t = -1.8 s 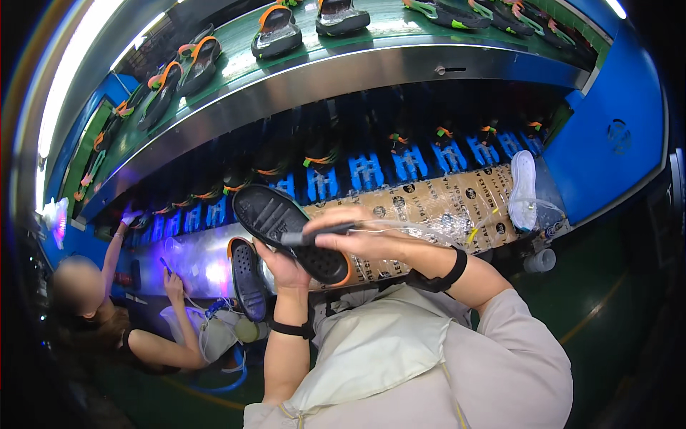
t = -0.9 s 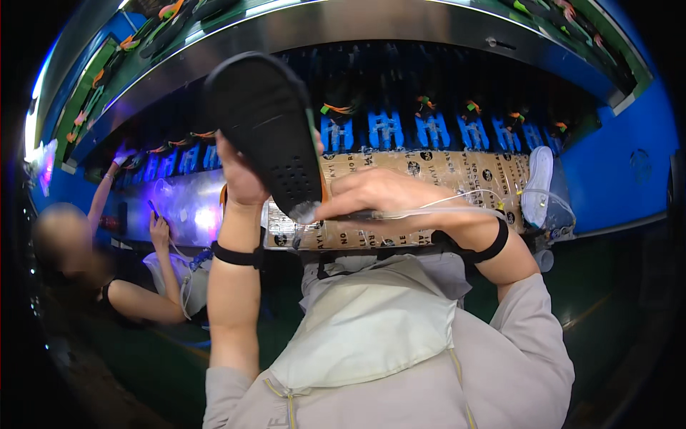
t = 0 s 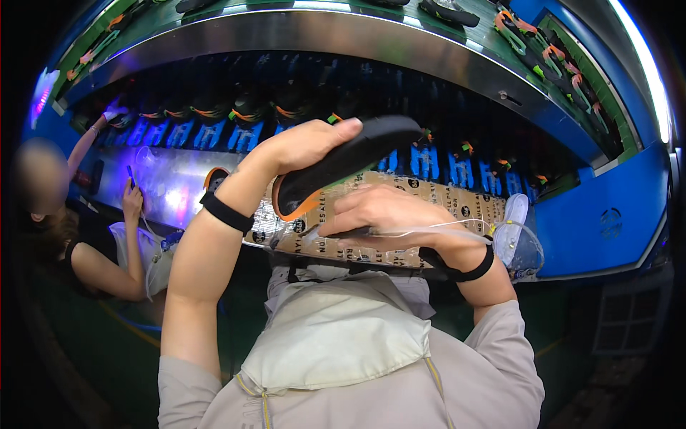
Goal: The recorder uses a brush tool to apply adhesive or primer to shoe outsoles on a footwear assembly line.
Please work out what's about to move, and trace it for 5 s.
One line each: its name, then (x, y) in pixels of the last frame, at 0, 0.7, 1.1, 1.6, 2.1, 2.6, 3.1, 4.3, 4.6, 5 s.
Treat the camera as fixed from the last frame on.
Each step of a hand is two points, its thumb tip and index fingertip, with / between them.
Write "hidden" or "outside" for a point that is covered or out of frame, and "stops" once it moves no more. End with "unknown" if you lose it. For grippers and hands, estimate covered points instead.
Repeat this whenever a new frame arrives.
glue brush with feed tube: (338, 232) (351, 188) (324, 182) (331, 158) (318, 199) (313, 203) (324, 219) (339, 249) (359, 181) (329, 204)
black outsole with orange heel: (343, 163) (302, 216) (313, 201) (312, 202) (298, 189) (285, 174) (268, 157) (333, 168) (319, 186) (310, 190)
left hand: (359, 121)/(350, 157) (276, 219)/(316, 218) (286, 211)/(317, 201) (280, 206)/(314, 193) (269, 198)/(306, 184) (250, 192)/(288, 173) (233, 174)/(292, 157) (295, 150)/(323, 159) (286, 174)/(327, 181) (274, 185)/(318, 186)
right hand: (344, 239)/(323, 226) (343, 190)/(340, 186) (317, 187)/(315, 177) (321, 169)/(321, 152) (307, 203)/(299, 185) (312, 222)/(303, 205) (323, 243)/(306, 227) (338, 256)/(319, 245) (351, 193)/(345, 182) (331, 217)/(319, 198)

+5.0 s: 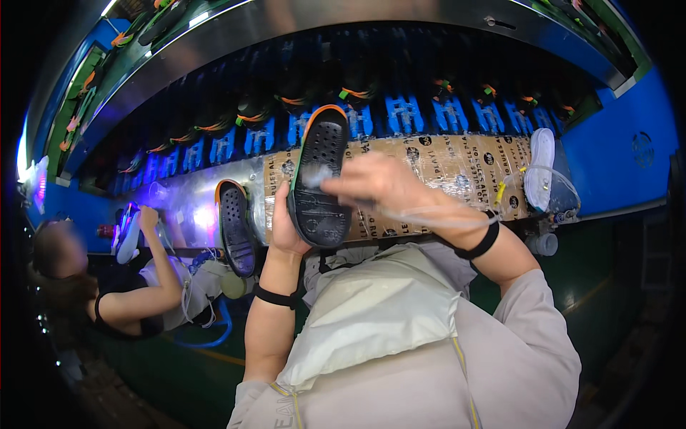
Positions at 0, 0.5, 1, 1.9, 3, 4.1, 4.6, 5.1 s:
glue brush with feed tube: (341, 188) (369, 158) (372, 171) (387, 172) (375, 184) (377, 177) (379, 180) (386, 193)
black outsole with orange heel: (320, 177) (303, 169) (290, 176) hidden hidden hidden hidden hidden
black outsole with orange heel: (236, 227) (236, 227) (236, 227) (236, 227) (190, 205) (68, 77) (102, 72) (105, 72)
left hand: (283, 182)/(328, 170) (285, 197)/(295, 164) (268, 200)/(283, 179) (166, 142)/(171, 133) (215, 241)/(188, 230) (77, 111)/(64, 109) (102, 90)/(94, 95) (77, 130)/(76, 112)
right hand: (347, 201)/(328, 185) (357, 163)/(352, 159) (365, 179)/(357, 172) (385, 177)/(382, 165) (370, 188)/(366, 173) (372, 181)/(369, 167) (374, 185)/(371, 170) (378, 194)/(379, 182)

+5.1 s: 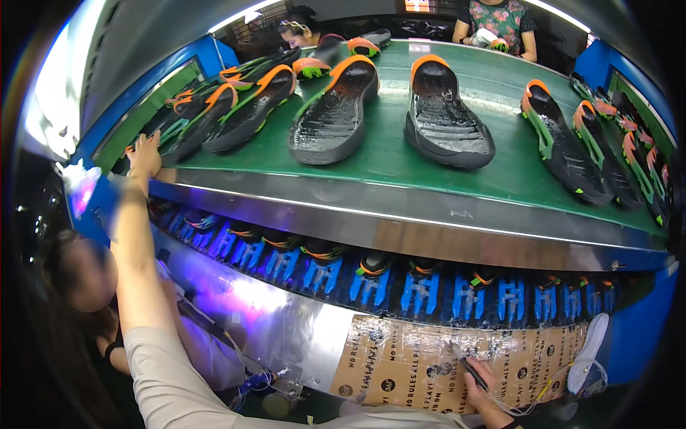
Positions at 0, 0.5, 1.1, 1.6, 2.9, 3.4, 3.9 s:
glue brush with feed tube: (474, 373) (467, 371) (465, 375) (461, 365) (456, 360) (435, 390) (420, 385)
black outsole with orange heel: hidden (166, 133) (171, 129) hidden (401, 365) (401, 353) (406, 371)
left hand: (155, 153)/(160, 131) (148, 154)/(157, 132) (161, 139)/(162, 123) (156, 123)/(142, 122) (358, 349)/(407, 338) (365, 335)/(404, 327) (367, 351)/(403, 340)
right hand: (467, 374)/(471, 361) (462, 374)/(466, 360) (456, 376)/(461, 362) (454, 369)/(457, 356) (451, 363)/(445, 354) (433, 394)/(427, 382) (424, 388)/(414, 375)

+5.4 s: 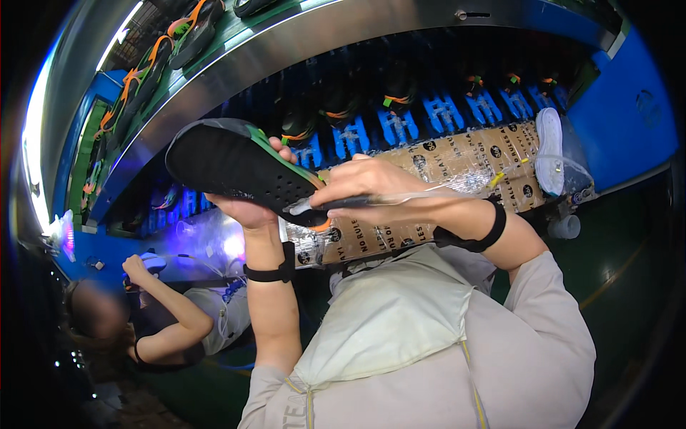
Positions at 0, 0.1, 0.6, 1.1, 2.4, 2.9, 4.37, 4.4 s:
glue brush with feed tube: (334, 203) (341, 217) (344, 204) (346, 205) (318, 205) (298, 179) (322, 261) (329, 267)
black outsole with orange heel: (247, 172) (254, 163) (329, 140) (306, 158) (315, 201) (307, 207) (233, 179) (235, 178)
left hand: (195, 195)/(253, 134) (197, 182)/(270, 125) (286, 103)/(329, 116) (272, 124)/(309, 130) (293, 218)/(317, 196) (281, 225)/(309, 198) (213, 214)/(253, 166) (212, 212)/(256, 164)
right hand: (335, 220)/(315, 206) (339, 232)/(320, 223) (344, 214)/(321, 207) (345, 221)/(328, 210) (313, 217)/(307, 205) (294, 195)/(282, 182) (326, 277)/(310, 270) (333, 285)/(317, 280)

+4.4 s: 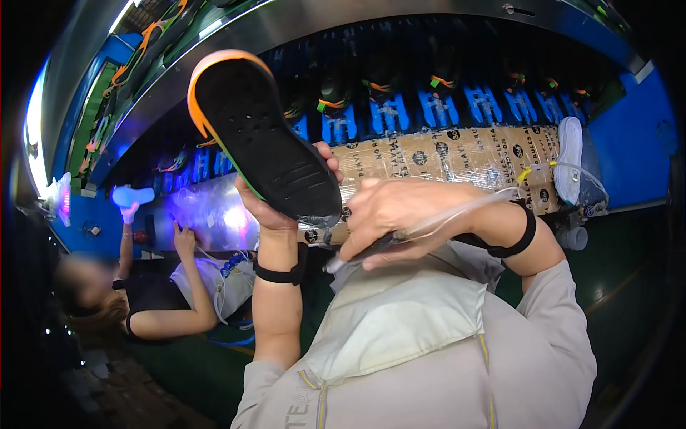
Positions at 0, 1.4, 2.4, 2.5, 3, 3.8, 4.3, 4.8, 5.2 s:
glue brush with feed tube: (367, 249) (342, 224) (341, 180) (344, 145) (363, 171) (385, 181) (401, 155) stops
black outsole with orange heel: (264, 137) (275, 136) (294, 153) (304, 158) (310, 170) (310, 172) (290, 187) (288, 200) (132, 136)
left hand: (232, 175)/(289, 125) (253, 163)/(303, 125) (263, 171)/(303, 142) (272, 175)/(314, 150) (289, 184)/(316, 166) (303, 190)/(317, 174) (275, 204)/(306, 179) (276, 216)/(304, 191) (109, 179)/(143, 121)
right hand: (370, 269)/(352, 263) (338, 233)/(317, 218) (338, 201)/(321, 179) (336, 159)/(318, 133) (357, 182)/(345, 168) (379, 187)/(373, 179) (395, 161)/(393, 147) stops

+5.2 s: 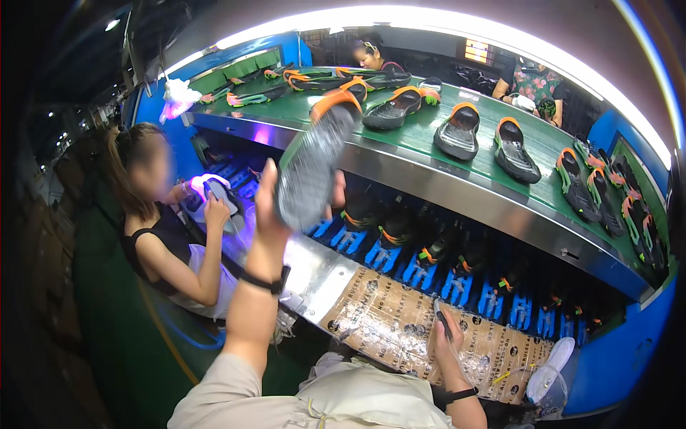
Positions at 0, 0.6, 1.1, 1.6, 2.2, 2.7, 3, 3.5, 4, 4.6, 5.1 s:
glue brush with feed tube: (443, 323) (442, 322) (443, 329) (432, 313) (438, 318) (438, 318) (435, 311) (427, 301) stops
black outsole with orange heel: (316, 161) (285, 103) (294, 90) hidden hidden hidden hidden hidden hidden hidden hidden
left hand: (269, 162)/(328, 160) (288, 111)/(264, 108) (296, 115)/(287, 106) (326, 207)/(313, 197) (355, 268)/(347, 261) (355, 270)/(349, 264) (369, 274)/(364, 268) (376, 275)/(374, 269) unknown
right hand: (439, 324)/(445, 313) (438, 324)/(444, 311) (439, 331)/(446, 317) (424, 316)/(436, 301) (430, 319)/(435, 306) (433, 319)/(438, 306) (428, 310)/(435, 297) (419, 300)/(426, 287) stops

